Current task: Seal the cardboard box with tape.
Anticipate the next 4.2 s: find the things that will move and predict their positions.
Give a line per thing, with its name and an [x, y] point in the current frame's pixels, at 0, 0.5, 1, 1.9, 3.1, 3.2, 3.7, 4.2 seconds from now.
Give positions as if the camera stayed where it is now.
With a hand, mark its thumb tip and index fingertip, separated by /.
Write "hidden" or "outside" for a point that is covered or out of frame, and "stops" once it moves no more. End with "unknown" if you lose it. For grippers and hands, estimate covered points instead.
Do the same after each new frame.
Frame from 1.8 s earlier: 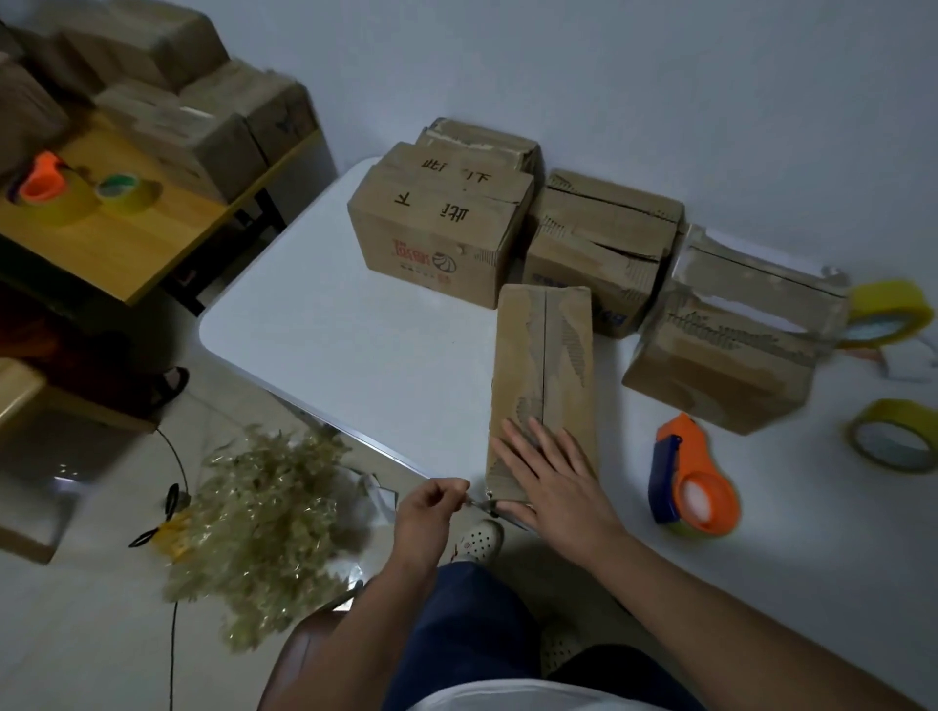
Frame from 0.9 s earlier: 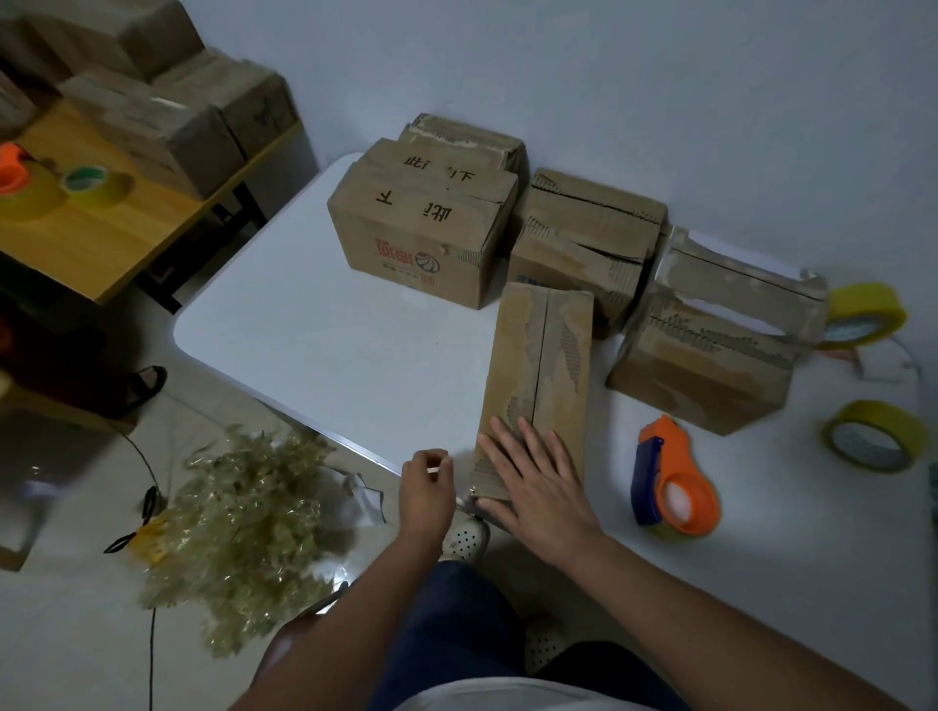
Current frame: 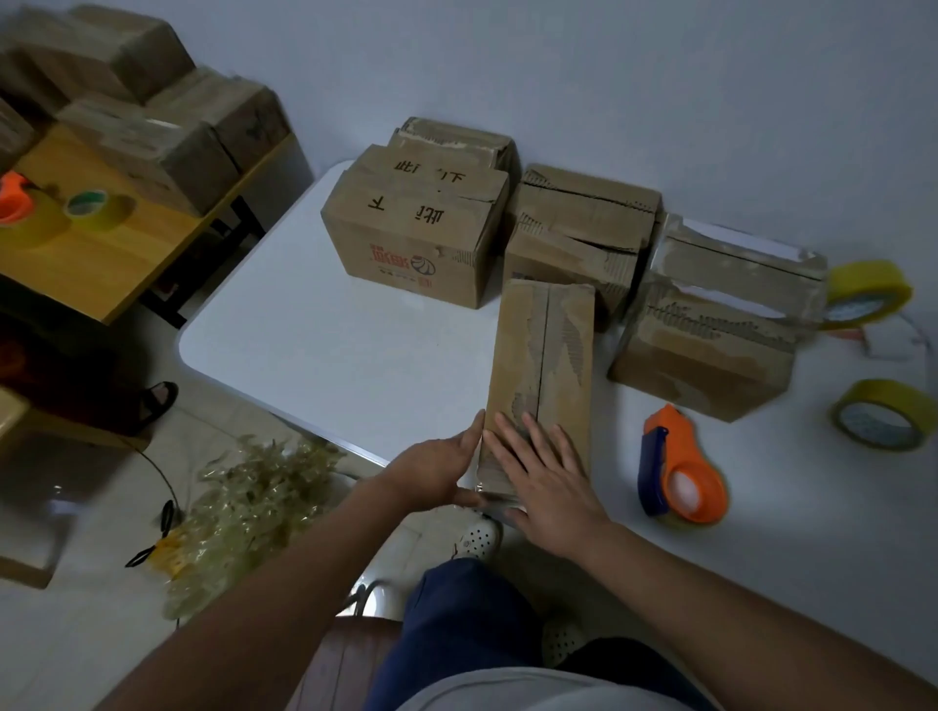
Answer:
long narrow cardboard box: [538, 390] [539, 391] [499, 413] [544, 407] [541, 387] [547, 389] stops
orange and blue tape dispenser: [680, 469] [680, 469] [680, 469] [684, 468] [676, 465] [679, 469] [665, 483] [651, 497]
left hand: [484, 498]/[484, 406] [491, 418]/[478, 378] [487, 472]/[509, 378] [542, 435]/[539, 371] [521, 498]/[540, 421] [515, 492]/[540, 419] [566, 447]/[557, 389] [606, 447]/[610, 467]
right hand: [494, 500]/[491, 426] [543, 442]/[576, 394] [612, 438]/[623, 408] [634, 452]/[638, 432] [665, 479]/[666, 453] [680, 486]/[674, 480] [725, 469]/[715, 493] [704, 475]/[701, 491]

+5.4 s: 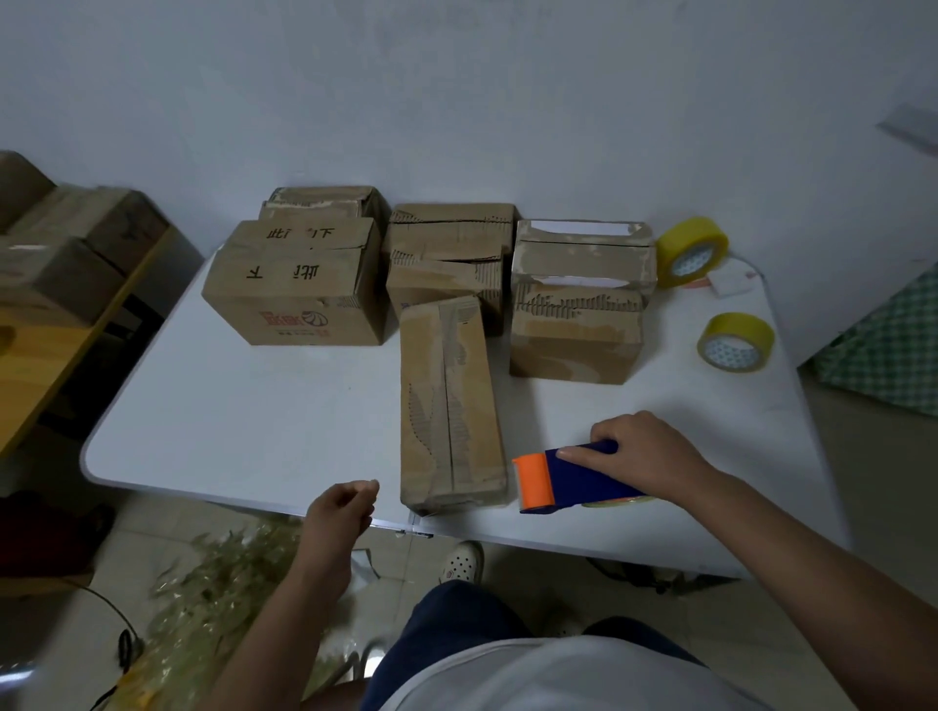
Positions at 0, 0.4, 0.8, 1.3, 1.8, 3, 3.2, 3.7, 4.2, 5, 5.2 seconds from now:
long narrow cardboard box: [450, 402] [450, 402] [450, 402] [450, 402] [450, 402] [449, 392] [450, 391] [433, 404] stops
orange and blue tape dispenser: [577, 476] [599, 476] [598, 474] [578, 483] [575, 491] [595, 493] [598, 496] [595, 493] [575, 492] [600, 431] [600, 431]
left hand: [374, 483]/[378, 492] [366, 488]/[370, 497] [399, 486]/[368, 496] [398, 485]/[358, 486] [367, 472]/[365, 484] [479, 484]/[494, 440] [480, 483]/[493, 439] [503, 474]/[495, 463] [503, 478]/[503, 471] [505, 475]/[502, 464] [502, 466]/[500, 446]
right hand: [564, 449]/[592, 458] [586, 451]/[613, 459] [584, 451]/[614, 459] [557, 459]/[591, 468] [558, 467]/[597, 481] [587, 468]/[618, 477] [595, 470]/[623, 483] [589, 468]/[621, 468] [566, 469]/[592, 457] [535, 471]/[522, 484] [535, 474]/[531, 485]

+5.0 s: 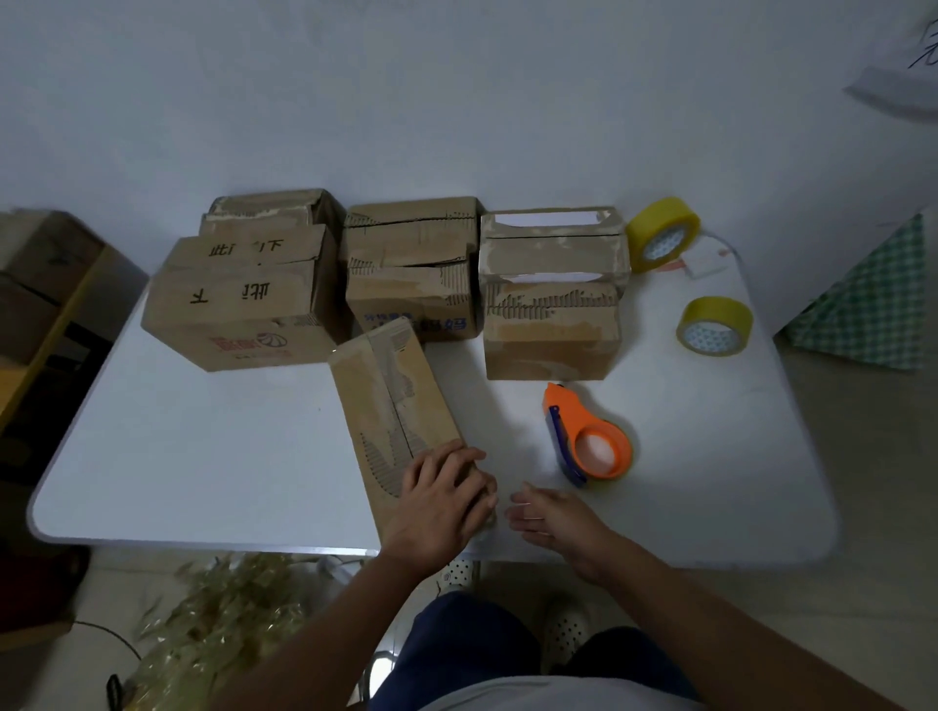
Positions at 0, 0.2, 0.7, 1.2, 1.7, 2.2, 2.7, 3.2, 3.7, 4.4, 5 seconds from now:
left hand: [489, 496]/[485, 483] [485, 489]/[481, 466] [468, 528]/[452, 470] [484, 536]/[460, 470] [476, 530]/[469, 466] [478, 532]/[472, 465] [478, 531]/[471, 465] [479, 532]/[471, 469] [479, 532]/[470, 467] [366, 477]/[362, 448] [366, 566]/[376, 575]
right hand: [520, 487]/[508, 502] [520, 490]/[517, 502] [529, 494]/[526, 506] [526, 486]/[522, 500] [521, 473]/[517, 485] [494, 470]/[498, 482] [518, 498]/[499, 481] [503, 500]/[472, 459] [496, 509]/[492, 443] [462, 504]/[483, 440] [416, 553]/[404, 477]

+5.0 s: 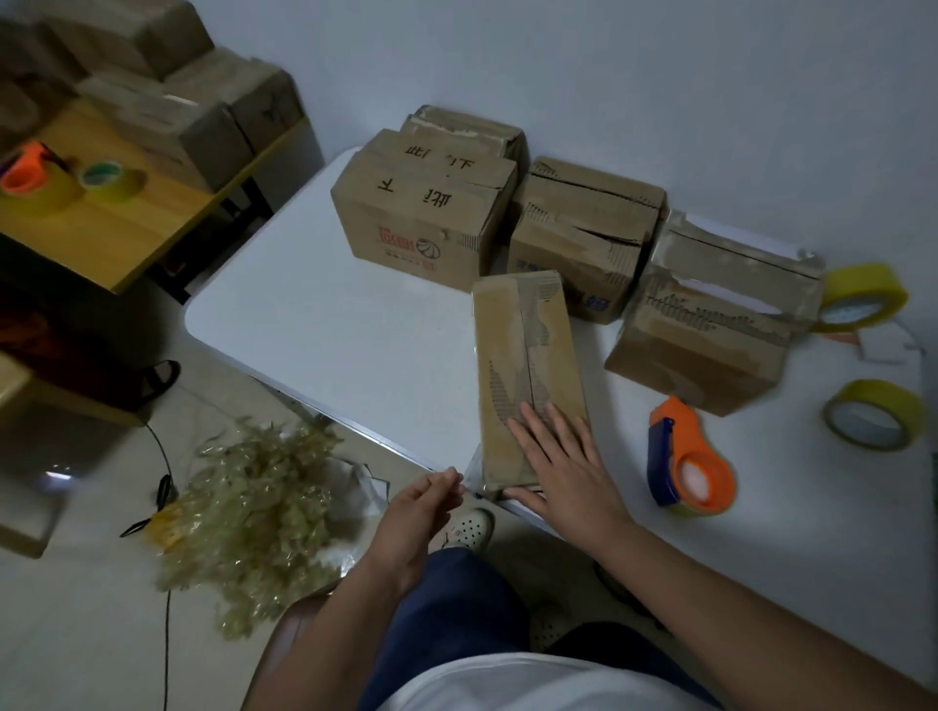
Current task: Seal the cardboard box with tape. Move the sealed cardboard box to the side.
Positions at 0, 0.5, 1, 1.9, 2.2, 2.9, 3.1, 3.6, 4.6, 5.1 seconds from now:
long narrow cardboard box: [529, 381] [536, 380] [539, 378] [543, 381] [543, 379] [538, 382] [504, 382] [428, 361] [285, 260] [288, 205]
left hand: [455, 476]/[463, 487] [465, 468]/[465, 472] [474, 457]/[470, 451] [498, 487]/[496, 414] [500, 486]/[495, 389] [461, 443]/[456, 427] [489, 395]/[467, 358] [412, 394]/[466, 349] [320, 316]/[307, 282] [309, 250]/[297, 198]
right hand: [505, 486]/[516, 415] [501, 480]/[519, 413] [500, 476]/[519, 411] [503, 475]/[522, 409] [504, 474]/[523, 407] [534, 436]/[553, 380] [553, 425]/[557, 398] [597, 418]/[589, 404] [434, 296]/[440, 300] [464, 262]/[477, 269]

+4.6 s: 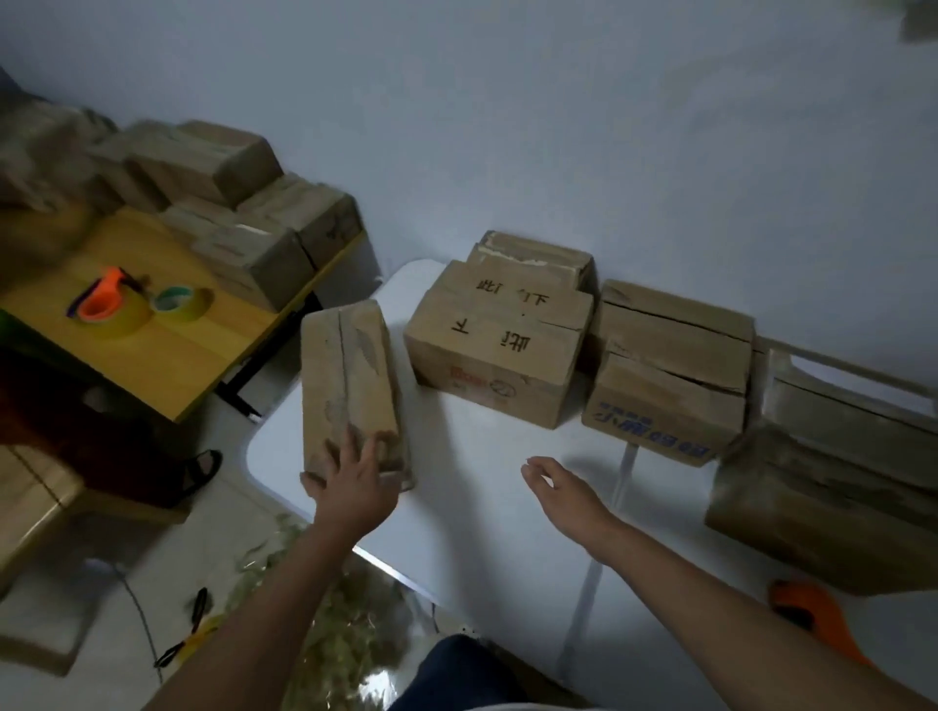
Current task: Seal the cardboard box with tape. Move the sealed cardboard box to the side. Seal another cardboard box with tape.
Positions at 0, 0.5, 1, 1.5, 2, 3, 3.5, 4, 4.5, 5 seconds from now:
long narrow cardboard box: [352, 399] [354, 336] [358, 312] stops
orange and blue tape dispenser: [821, 616] [821, 616] [821, 616] [821, 616] [797, 628] [689, 486] [625, 500] [622, 497] [622, 496] [658, 526]
cardboard box with black Chinese characters and red logo: [498, 342] [498, 342] [488, 335] [498, 431] [656, 522] [664, 545] [655, 541] stops
left hand: [393, 474]/[378, 433] [379, 392]/[368, 339] [418, 325]/[408, 306] [418, 396]/[407, 403] [559, 474]/[542, 470] [574, 493]/[592, 455] [573, 480]/[590, 453] [586, 440]/[583, 470] [571, 439]/[586, 457] [519, 419]/[523, 430]
right hand: [524, 464]/[524, 458] [548, 413]/[558, 415] [544, 376]/[548, 381] [592, 473]/[588, 494] [831, 653]/[839, 677] [766, 484]/[745, 507] [666, 475]/[670, 509] [663, 473]/[671, 507] [665, 464]/[671, 493] [685, 491]/[707, 522]

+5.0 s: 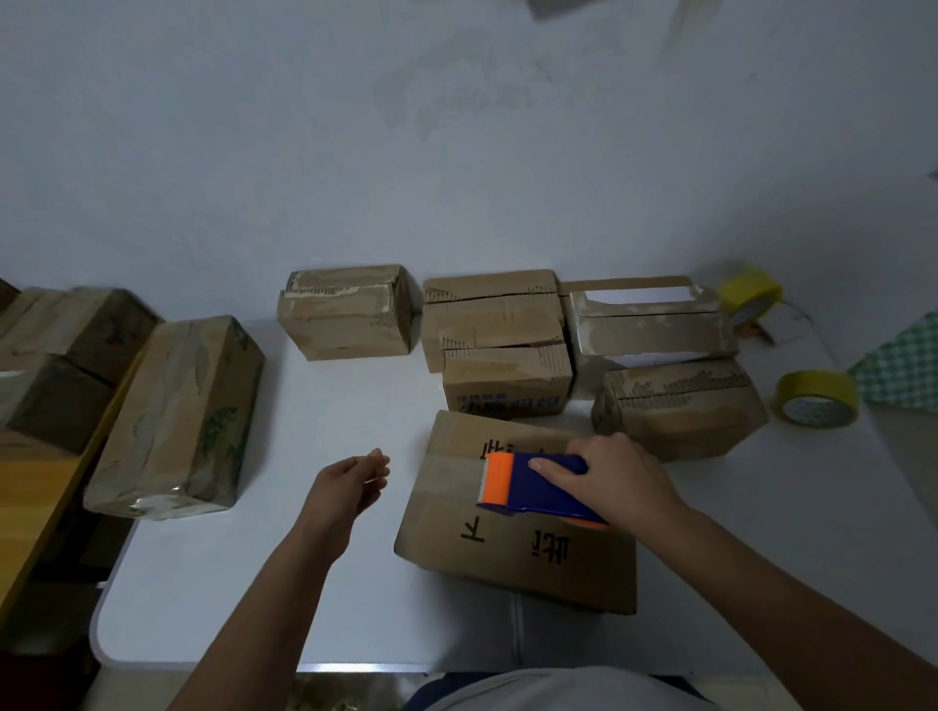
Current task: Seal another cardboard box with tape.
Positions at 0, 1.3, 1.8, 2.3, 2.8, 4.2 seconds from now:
orange and blue tape dispenser: [541, 487] [534, 489] [441, 492] [546, 518] [510, 521] [558, 546]
cardboard box with black Chinese characters and red logo: [520, 513] [518, 513] [423, 511] [429, 511] [399, 505] [370, 493]
left hand: [380, 455]/[389, 463] [433, 454]/[444, 468] [349, 451]/[361, 474] [352, 452]/[353, 469] [402, 482]/[373, 435] [421, 483]/[408, 436]
right hand: [531, 458]/[563, 471] [515, 456]/[549, 464] [417, 460]/[457, 465] [524, 491]/[557, 501] [493, 494]/[526, 508] [556, 517]/[581, 539]

